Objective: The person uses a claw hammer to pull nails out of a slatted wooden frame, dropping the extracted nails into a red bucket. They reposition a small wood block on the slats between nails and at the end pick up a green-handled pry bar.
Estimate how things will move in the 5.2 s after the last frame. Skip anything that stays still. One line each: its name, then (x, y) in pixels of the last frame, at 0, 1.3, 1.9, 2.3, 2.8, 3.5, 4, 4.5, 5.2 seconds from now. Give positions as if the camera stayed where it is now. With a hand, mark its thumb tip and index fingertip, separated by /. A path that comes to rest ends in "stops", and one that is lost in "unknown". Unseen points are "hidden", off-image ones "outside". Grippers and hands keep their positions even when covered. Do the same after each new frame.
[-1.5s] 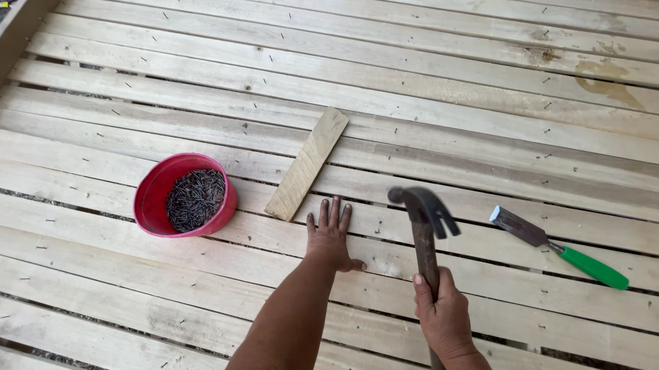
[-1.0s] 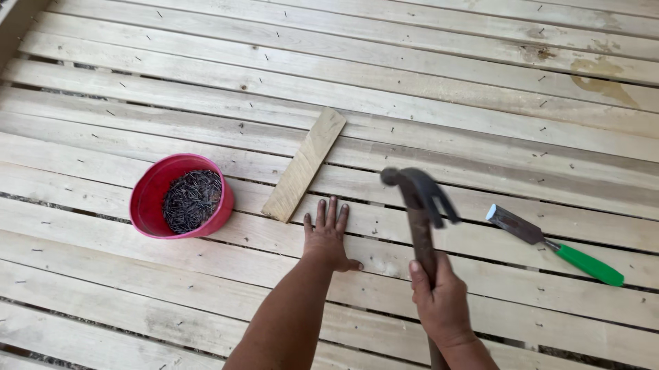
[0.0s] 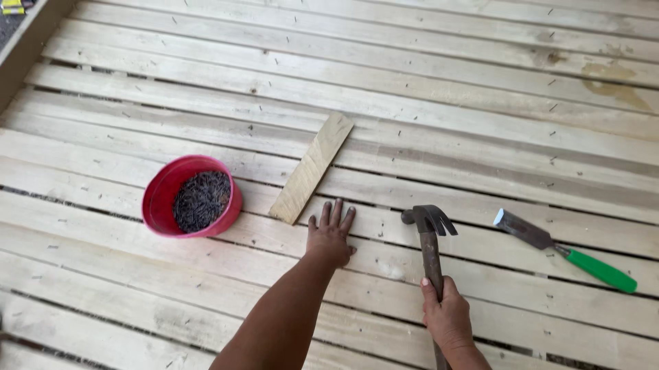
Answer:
claw hammer: (431, 262) (412, 197) (400, 195) (422, 228) (413, 260) (413, 267) (423, 277) stops
small flat wood block: (312, 169) (312, 169) (312, 169) (312, 169) (312, 169) (328, 170) (356, 242) stops
left hand: (354, 251)/(352, 208) (357, 235)/(354, 170) (356, 233)/(352, 168) (357, 234)/(353, 169) (358, 237)/(354, 169) (322, 216)/(312, 174) (366, 282)/(344, 244) (382, 237)/(365, 240) (371, 293)/(346, 242)
right hand: (422, 279)/(426, 293) (403, 201)/(405, 206) (391, 197)/(391, 204) (409, 241)/(418, 258) (399, 284)/(416, 291) (401, 286)/(420, 291) (409, 282)/(427, 294) (414, 281)/(431, 292) (415, 280)/(432, 288)

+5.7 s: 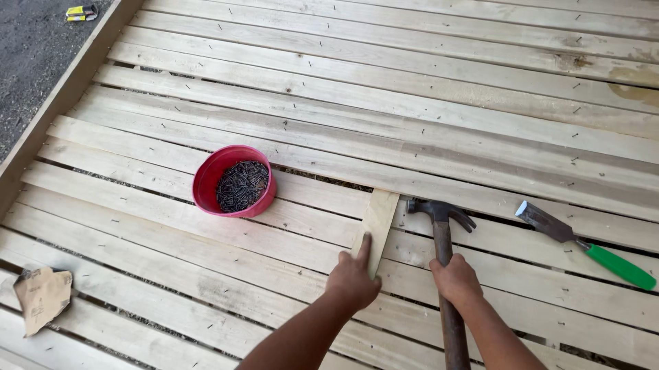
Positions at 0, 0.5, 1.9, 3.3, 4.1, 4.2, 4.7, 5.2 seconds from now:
claw hammer: (445, 262) (439, 261) (435, 254) (454, 233) stops
small flat wood block: (375, 234) (377, 231) (360, 137) (362, 104) stops
left hand: (378, 280)/(362, 232) (376, 283)/(362, 232) (374, 181)/(340, 143) (377, 182)/(384, 159) (378, 183)/(383, 158) (379, 183)/(385, 159) (379, 183)/(383, 163) (384, 180)/(388, 165)
right hand: (430, 259)/(449, 265) (423, 284)/(445, 273) (414, 267)/(424, 269) (434, 247)/(440, 247) stops

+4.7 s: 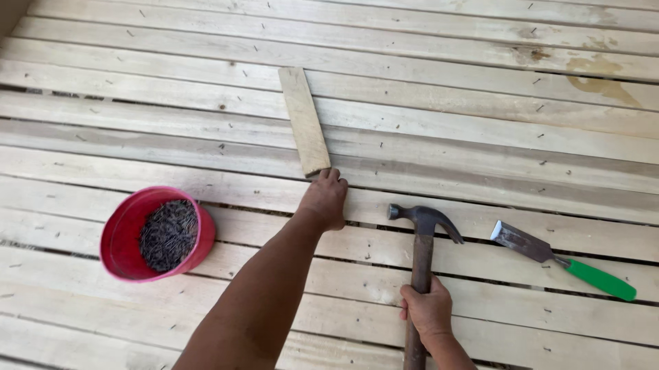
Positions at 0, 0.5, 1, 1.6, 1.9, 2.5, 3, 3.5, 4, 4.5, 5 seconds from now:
claw hammer: (421, 269) (421, 271) (423, 271) (420, 271) (422, 269) (421, 266) (420, 251) (445, 244) (445, 245) (443, 229) (443, 229)
left hand: (334, 217)/(337, 192) (340, 211)/(343, 191) (350, 198)/(341, 196) (356, 217)/(342, 188) (353, 192)/(342, 196) (356, 188)/(344, 194) stops
right hand: (403, 286)/(407, 285) (403, 288)/(408, 288) (404, 288)/(409, 287) (403, 288)/(407, 284) (404, 287)/(409, 286) (404, 287)/(409, 287) (404, 269)/(409, 266) (431, 259)/(437, 258) (430, 259)/(436, 259) (405, 231)/(410, 212) (380, 229)/(389, 192)

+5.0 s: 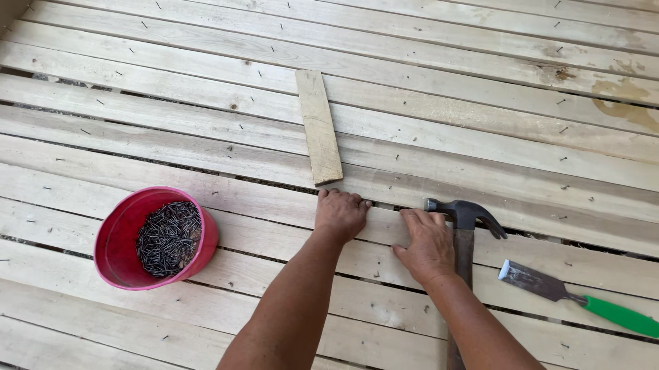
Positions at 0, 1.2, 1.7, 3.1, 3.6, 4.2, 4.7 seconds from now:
claw hammer: (463, 262) (463, 262) (463, 262) (435, 246) (433, 247) (426, 244) (427, 245)
left hand: (369, 200)/(358, 206) (347, 219)/(356, 200) (362, 235)/(365, 207) (357, 235)/(365, 208) (360, 234)/(366, 210) (362, 230)/(369, 206) (370, 234)/(367, 193)
right hand: (392, 250)/(404, 211) (394, 239)/(401, 211) (396, 238)/(403, 210) (420, 262)/(438, 259) (421, 266)/(435, 259) (416, 270)/(436, 256) (419, 272)/(436, 261)

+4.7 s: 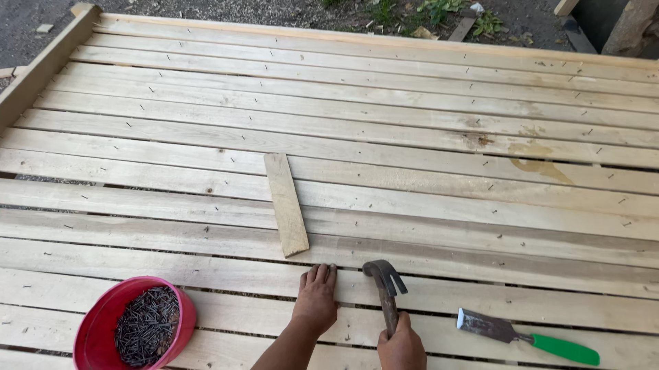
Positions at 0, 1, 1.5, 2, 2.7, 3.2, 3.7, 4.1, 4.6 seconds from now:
claw hammer: (389, 306) (405, 347) outside outside stops
left hand: (337, 302)/(331, 264) (323, 304)/(328, 273) (323, 301)/(331, 274) (334, 311)/(328, 272) (334, 303)/(331, 269) (318, 295)/(331, 275) (320, 304)/(330, 277) (321, 301)/(331, 274) (326, 300)/(334, 273)
right hand: (386, 332)/(401, 319) (390, 369)/outside (368, 368)/outside (392, 321)/(389, 280) (382, 310)/(368, 278) (380, 300)/(368, 279) (382, 309)/(369, 277) (444, 322)/(443, 287) (477, 355)/(472, 333)

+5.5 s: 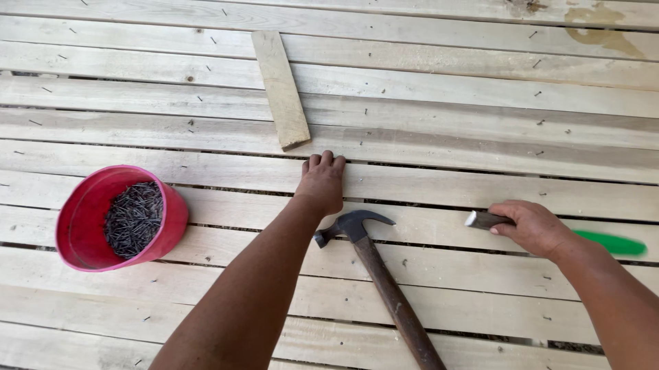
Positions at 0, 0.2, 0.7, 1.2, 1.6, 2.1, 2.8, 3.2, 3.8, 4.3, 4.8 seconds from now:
small flat wood block: (281, 89) (281, 89) (281, 89) (281, 89) (281, 89) (281, 89) (281, 89) (281, 87) (295, 108) (311, 188) (308, 241)
green-handled chisel: (554, 233) (547, 253) (538, 285) stops
left hand: (329, 194)/(338, 162) (329, 195)/(340, 162) (331, 188)/(340, 161) (322, 197)/(334, 165) (322, 198)/(333, 166) (331, 189)/(338, 163) (323, 194)/(335, 166) (314, 163)/(314, 125) (293, 175)/(278, 120) (298, 260)/(299, 193) (301, 337)/(290, 248)
right hand: (486, 229)/(483, 214) (486, 256)/(484, 252) (418, 208)/(416, 170) (394, 203)/(387, 171) (392, 208)/(382, 166) (397, 187)/(388, 170) (394, 200)/(388, 168) (383, 201)/(382, 173) (387, 206)/(382, 193) (390, 253)/(396, 231) (326, 244)/(329, 242)

